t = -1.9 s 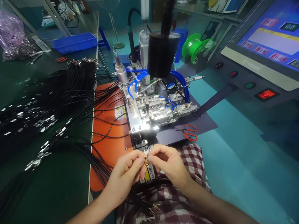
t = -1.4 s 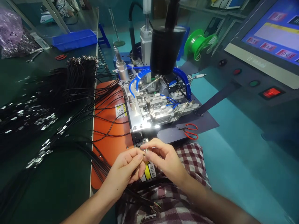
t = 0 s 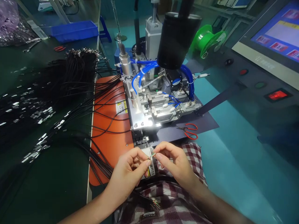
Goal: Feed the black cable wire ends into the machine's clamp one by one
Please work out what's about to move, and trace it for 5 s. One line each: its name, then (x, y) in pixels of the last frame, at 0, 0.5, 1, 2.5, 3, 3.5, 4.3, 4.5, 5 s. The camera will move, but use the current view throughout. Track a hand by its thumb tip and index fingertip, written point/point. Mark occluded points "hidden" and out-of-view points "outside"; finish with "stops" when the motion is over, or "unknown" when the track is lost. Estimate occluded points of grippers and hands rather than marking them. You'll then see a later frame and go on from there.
black cable with colored wire ends: (150, 159) (151, 158) (150, 156) (145, 150) (146, 151) (144, 147) (146, 150) (144, 148) (144, 148)
left hand: (153, 160)/(148, 165) (153, 158)/(152, 158) (149, 153)/(148, 160) (145, 146)/(145, 153) (148, 147)/(146, 154) (145, 146)/(145, 151) (150, 151)/(148, 159) (147, 149)/(146, 157) (149, 150)/(146, 158)
right hand: (157, 154)/(155, 155) (154, 156)/(157, 162) (154, 156)/(154, 163) (152, 151)/(150, 153) (151, 151)/(149, 154) (155, 152)/(154, 157) (148, 146)/(149, 149) (147, 150)/(149, 153) (148, 145)/(145, 145)

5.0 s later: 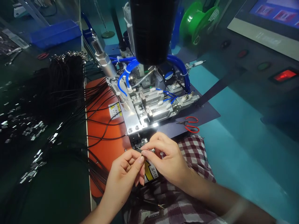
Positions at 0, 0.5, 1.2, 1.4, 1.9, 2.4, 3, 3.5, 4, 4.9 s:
left hand: (146, 156)/(145, 164) (144, 157)/(143, 167) (143, 157)/(141, 167) (142, 157)/(143, 167) (141, 155)/(144, 161) (141, 155)/(144, 161) (142, 154)/(144, 160) (140, 152)/(140, 163) (142, 154)/(141, 163) (146, 152)/(146, 154)
right hand: (146, 151)/(142, 151) (149, 169)/(145, 174) (141, 152)/(142, 156) (143, 153)/(144, 157) (151, 149)/(148, 151) (142, 148)/(143, 153) (143, 149)/(141, 151) (144, 160)/(143, 160) (142, 151)/(141, 154) (150, 157)/(151, 164)

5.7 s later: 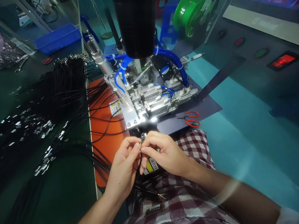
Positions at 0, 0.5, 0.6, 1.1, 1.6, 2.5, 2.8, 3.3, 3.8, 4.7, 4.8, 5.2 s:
black cable with colored wire ends: (141, 149) (141, 144) (141, 145) (142, 146) (140, 147) (138, 150) (138, 149) (138, 148) (152, 161) (146, 153) (149, 153) (157, 161)
red-handled scissors: (189, 118) (189, 118) (189, 118) (188, 118) (191, 135) (155, 144) (156, 148) (167, 154) (185, 133) hidden hidden hidden
left hand: (140, 143)/(142, 145) (143, 147)/(146, 153) (143, 147)/(145, 150) (143, 149)/(147, 147) (143, 149)/(145, 152) (142, 149)/(141, 157) (142, 150)/(141, 158) (142, 150)/(141, 157) (152, 159)/(154, 167) (150, 155)/(147, 160) (152, 155)/(149, 161) (159, 162)/(159, 166)
right hand: (143, 147)/(145, 155) (177, 128)/(172, 130) (187, 121)/(184, 118) (193, 121)/(187, 116) (189, 133)/(183, 132) (155, 149)/(155, 139) (157, 150)/(162, 147) (161, 154)/(169, 154) (185, 135)/(186, 132) (191, 130)/(188, 124) (193, 133)/(190, 129) (185, 152)/(184, 156)

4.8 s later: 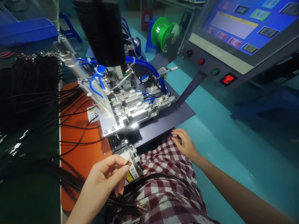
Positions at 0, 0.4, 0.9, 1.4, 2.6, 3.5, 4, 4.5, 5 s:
black cable with colored wire ends: (128, 163) (136, 171) (137, 168) (123, 159) (119, 154) (118, 157) (120, 157) stops
left hand: (130, 165)/(128, 172) (138, 171)/(139, 177) (139, 166)/(142, 171) (128, 159)/(125, 165) (120, 153)/(120, 161) (117, 154)/(121, 153) (119, 154)/(122, 154) (121, 154)/(121, 160) (121, 154)/(124, 159)
right hand: (174, 139)/(171, 135) (167, 158)/(166, 162) (162, 165)/(160, 169) (126, 154)/(126, 155) (120, 153)/(123, 155) (123, 152)/(124, 154) (122, 158)/(125, 164) (126, 153)/(129, 160) (123, 151)/(126, 155)

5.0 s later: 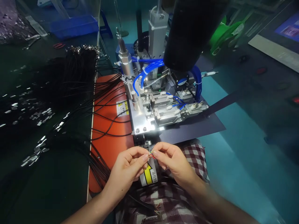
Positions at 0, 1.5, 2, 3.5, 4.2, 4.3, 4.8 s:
right hand: (152, 151)/(154, 156) (149, 159)/(151, 165) (154, 155)/(155, 160) (153, 156)/(156, 160) (155, 156)/(154, 161) (157, 155)/(157, 161) (153, 156)/(154, 158)

